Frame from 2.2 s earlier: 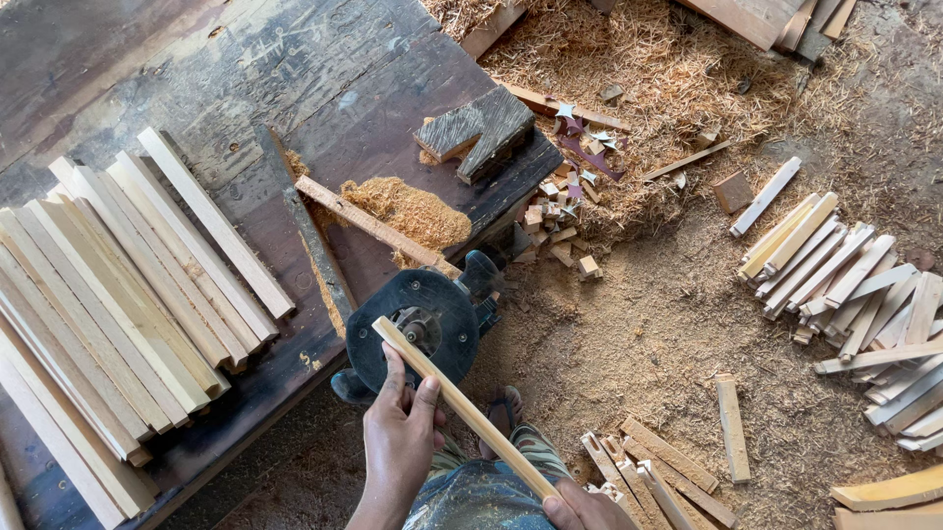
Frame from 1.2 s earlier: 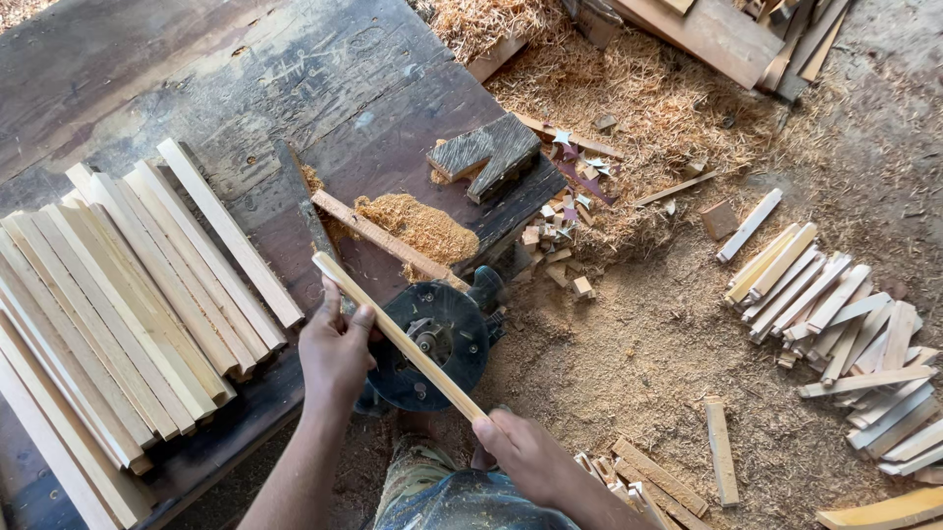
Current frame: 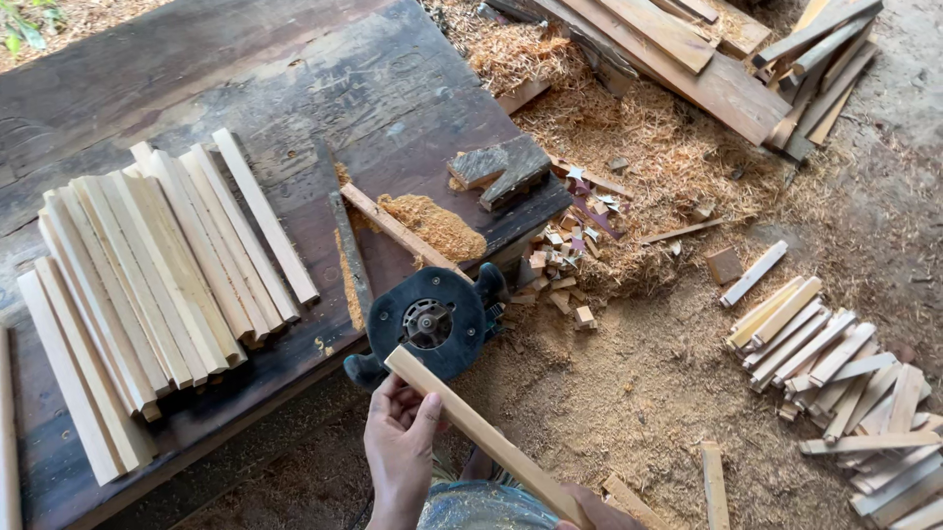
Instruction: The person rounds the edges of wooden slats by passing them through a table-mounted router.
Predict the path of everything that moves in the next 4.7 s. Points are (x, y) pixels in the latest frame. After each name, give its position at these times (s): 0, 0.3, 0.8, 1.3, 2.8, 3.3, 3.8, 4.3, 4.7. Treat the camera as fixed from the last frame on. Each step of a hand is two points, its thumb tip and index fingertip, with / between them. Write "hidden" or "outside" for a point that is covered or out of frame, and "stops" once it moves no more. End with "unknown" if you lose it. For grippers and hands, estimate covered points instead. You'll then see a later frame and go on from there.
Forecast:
pale wooden slat: (488, 439) (500, 448) (496, 439) (491, 428) (381, 277) (364, 265) (361, 258) (356, 255) (338, 236)
left hand: (434, 393)/(409, 369) (466, 392)/(428, 353) (467, 377)/(432, 342) (461, 367)/(429, 337) (346, 232)/(333, 218) (322, 215)/(312, 202) (309, 198)/(318, 196) (297, 185)/(309, 185) (276, 169)/(276, 169)
right hand: (558, 517)/(558, 478) outside/(550, 516) outside (562, 526)/outside (442, 348)/(449, 384) (425, 336)/(438, 371) (424, 333)/(441, 368) (424, 349)/(465, 312) (404, 327)/(451, 279)

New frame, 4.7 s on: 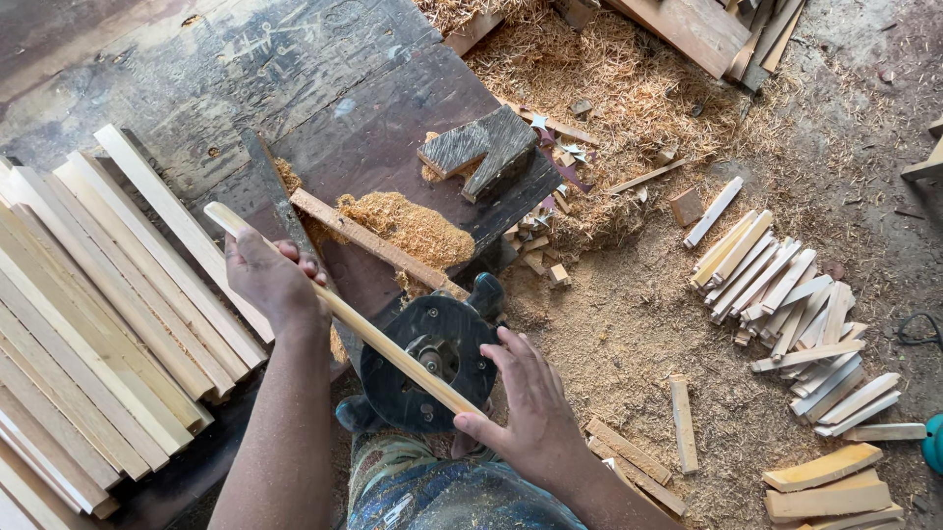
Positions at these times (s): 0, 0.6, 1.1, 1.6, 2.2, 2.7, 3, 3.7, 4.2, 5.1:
pale wooden slat: (346, 314) (285, 271) (230, 236) (262, 414) outside outside (473, 510) outside outside outside
left hand: (241, 236)/(233, 225) (181, 197)/(187, 195) (89, 186)/(109, 181) (26, 405)/(59, 379) outside/(192, 522) outside outside/(256, 521) (248, 529)/(205, 500) (233, 515)/(192, 493) outside
right hand: (457, 420)/(491, 346) (404, 383)/(438, 305) (369, 310)/(406, 242) (473, 403)/(512, 377) (569, 505)/(603, 488) (581, 473)/(615, 457) (581, 463)/(602, 440) outside outside (488, 447)/(481, 439)

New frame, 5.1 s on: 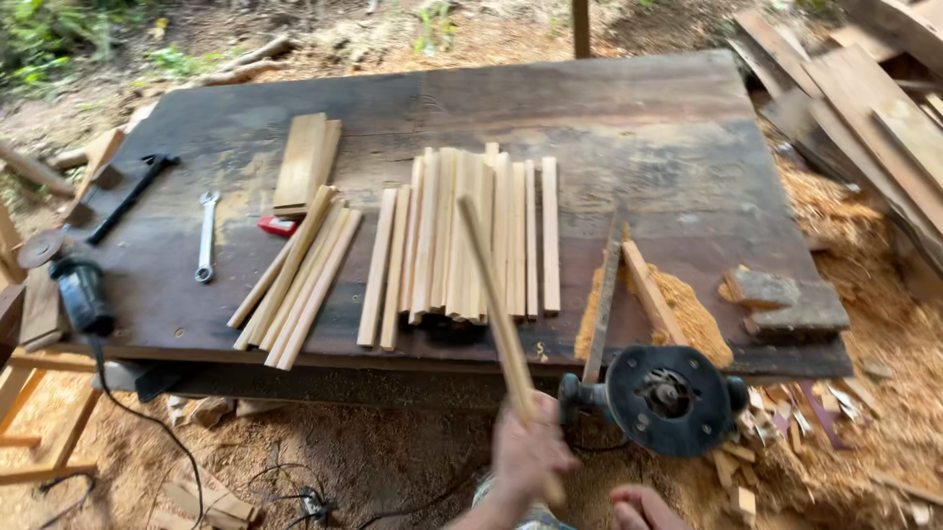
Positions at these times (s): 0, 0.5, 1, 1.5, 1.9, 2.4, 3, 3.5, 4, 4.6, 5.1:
pale wooden slat: (505, 339) (293, 264) (333, 270) hidden hidden hidden hidden hidden hidden hidden hidden
pale wooden slat: (377, 266) (377, 266) (392, 260) (621, 416) outside outside outside outside outside (696, 496) (689, 436)
left hand: (548, 398)/(547, 404) (327, 299)/(302, 285) (389, 312)/(391, 309) outside (693, 524)/(639, 442) (707, 523)/(673, 465) (719, 507)/(680, 446) (720, 488)/(683, 432) (723, 472)/(681, 417) (712, 430)/(672, 383) (692, 372)/(659, 334)

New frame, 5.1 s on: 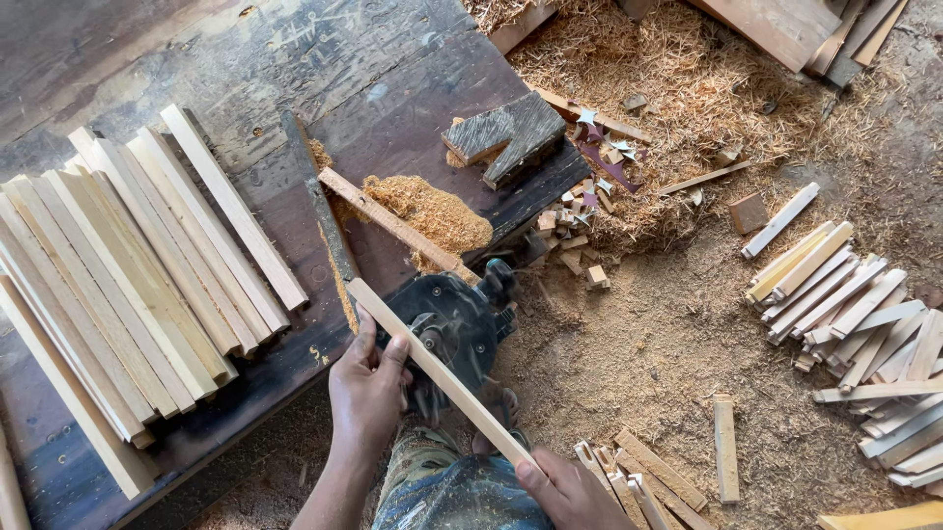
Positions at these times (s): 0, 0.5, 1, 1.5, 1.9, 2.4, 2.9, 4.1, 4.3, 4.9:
pale wooden slat: (446, 380) (391, 339) (352, 308) (347, 305) (335, 294) (288, 264) (239, 231) (429, 464) (456, 511) (512, 502)
left hand: (401, 341)/(364, 309) (346, 299)/(327, 276) (296, 250)/(285, 239) (308, 234)/(307, 232) (286, 212)/(284, 210) (248, 194)/(242, 189) (201, 165)/(196, 160) (314, 464)/(302, 434) (370, 480)/(348, 444) (487, 469)/(434, 423)
right hand: (529, 457)/(530, 492) (463, 418)/(472, 451) (424, 384)/(440, 424) (422, 379)/(444, 416) (432, 404)/(471, 371) (394, 367)/(444, 303) (349, 327)/(394, 264) (567, 492)/(568, 466) unknown

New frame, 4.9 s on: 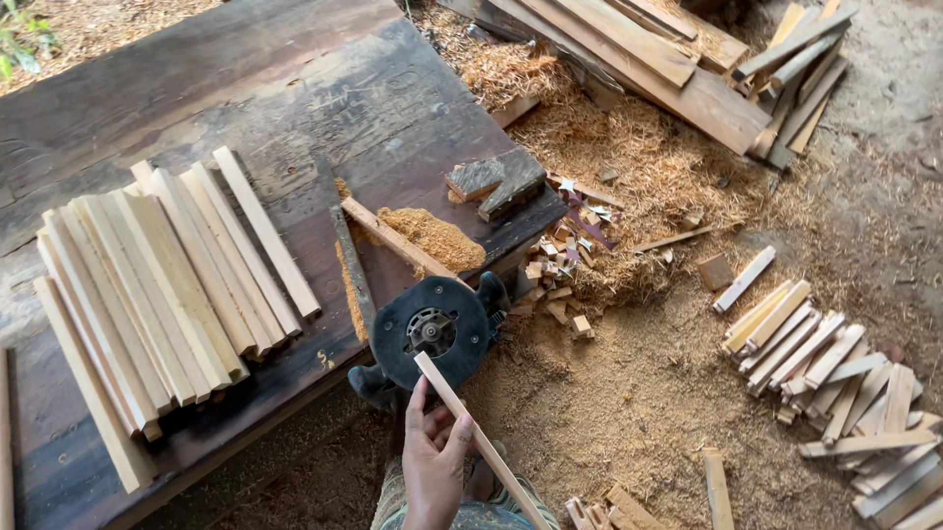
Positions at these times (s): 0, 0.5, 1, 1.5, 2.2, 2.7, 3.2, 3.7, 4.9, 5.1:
pale wooden slat: (488, 449) (489, 458) (485, 445) (483, 434) (465, 389) (440, 350) (407, 311) (377, 291) (329, 252) (315, 238)
left hand: (465, 414)/(420, 379) (468, 405)/(426, 372) (469, 393)/(426, 362) (466, 379)/(421, 351) (443, 342)/(397, 317) (414, 312)/(374, 285) (375, 275)/(348, 254) (345, 246)/(322, 232) (298, 197)/(287, 189) (284, 186)/(275, 177)

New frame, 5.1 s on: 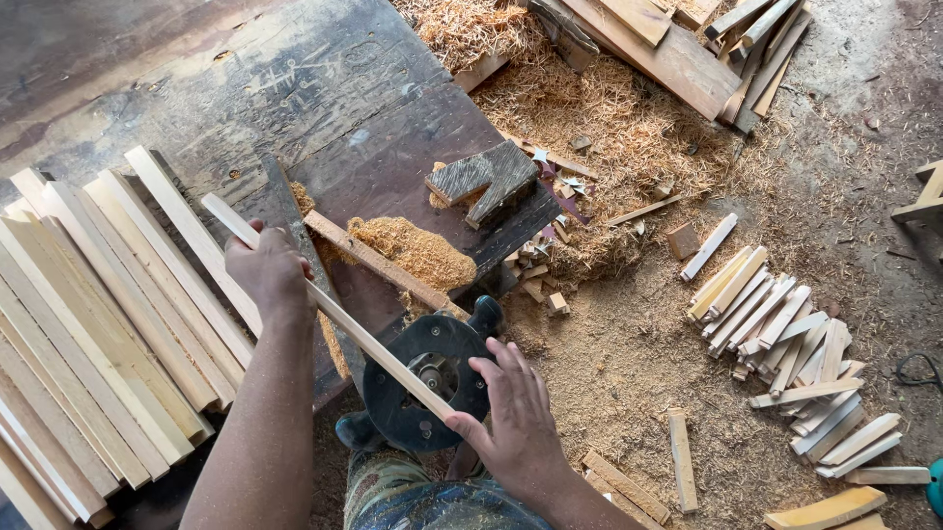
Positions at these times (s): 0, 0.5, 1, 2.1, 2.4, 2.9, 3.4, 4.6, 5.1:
pale wooden slat: (330, 309) (292, 272) (268, 274) (559, 498) (745, 488) (537, 525) (532, 512) (536, 493) (538, 497)
left hand: (275, 238)/(260, 224) (241, 206)/(226, 193) (166, 231)/(160, 213) outside/(399, 505) outside/(528, 519) (522, 518)/(459, 476) (533, 506)/(473, 470) (528, 473)/(474, 435) (532, 474)/(476, 444)
right hand: (451, 418)/(478, 359) (413, 382)/(441, 324) (445, 328)/(457, 289) (682, 476)/(687, 430) outside/(690, 511) outside outside outside outside

